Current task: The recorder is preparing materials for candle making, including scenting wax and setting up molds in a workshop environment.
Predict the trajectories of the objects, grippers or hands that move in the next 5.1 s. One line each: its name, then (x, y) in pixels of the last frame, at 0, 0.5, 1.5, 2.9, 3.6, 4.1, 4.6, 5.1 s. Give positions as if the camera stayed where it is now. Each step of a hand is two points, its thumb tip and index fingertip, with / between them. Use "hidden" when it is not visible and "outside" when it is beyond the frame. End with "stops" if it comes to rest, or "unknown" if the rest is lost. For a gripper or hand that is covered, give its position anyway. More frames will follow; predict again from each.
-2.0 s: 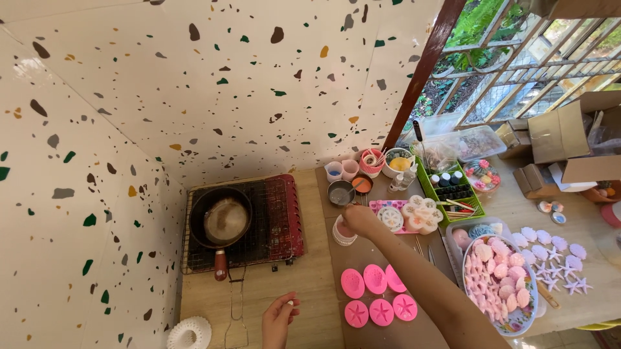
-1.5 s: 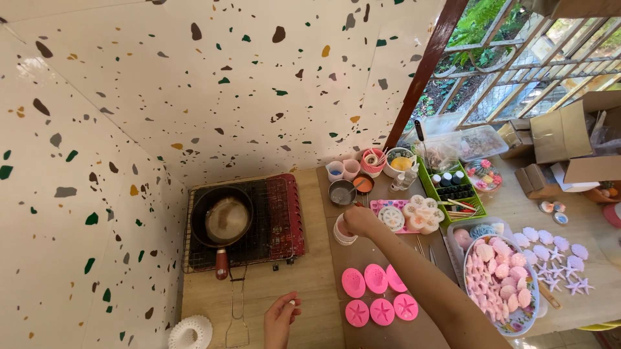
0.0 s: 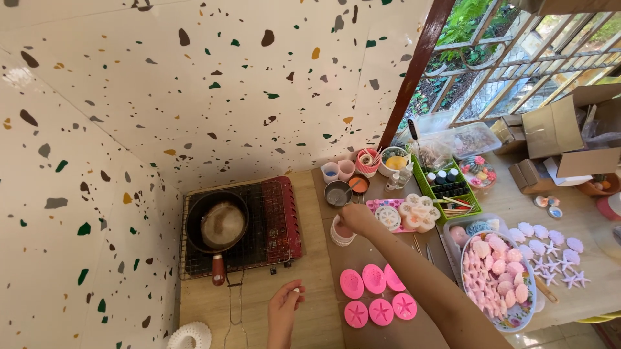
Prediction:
small white bottle cap: (296, 290) (311, 266) (324, 279) (311, 293) (311, 288) (311, 287) (310, 289) (309, 300)
left hand: (295, 288)/(299, 280) (311, 266)/(316, 258) (324, 280)/(329, 271) (310, 294)/(315, 284) (310, 289)/(314, 278) (310, 288)/(310, 274) (309, 289)/(310, 276) (307, 300)/(309, 287)

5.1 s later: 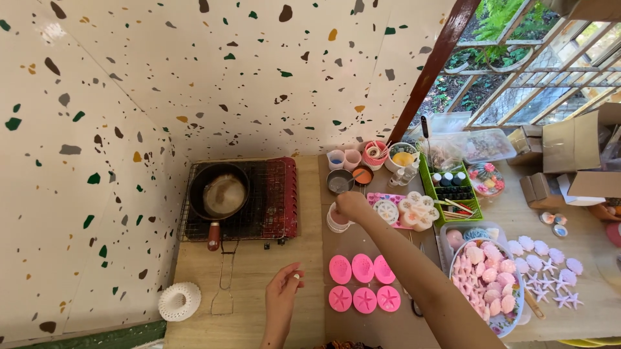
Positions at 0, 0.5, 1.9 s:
small white bottle cap: (297, 277) (289, 282) (262, 306)
left hand: (295, 277)/(299, 265) (287, 282)/(291, 270) (261, 305)/(266, 295)

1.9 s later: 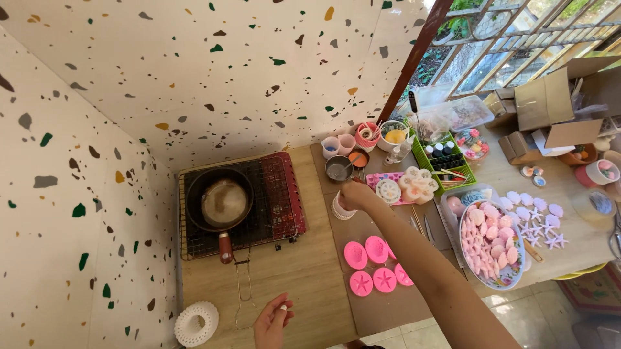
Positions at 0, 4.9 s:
left hand: (282, 306)/(285, 295) outside

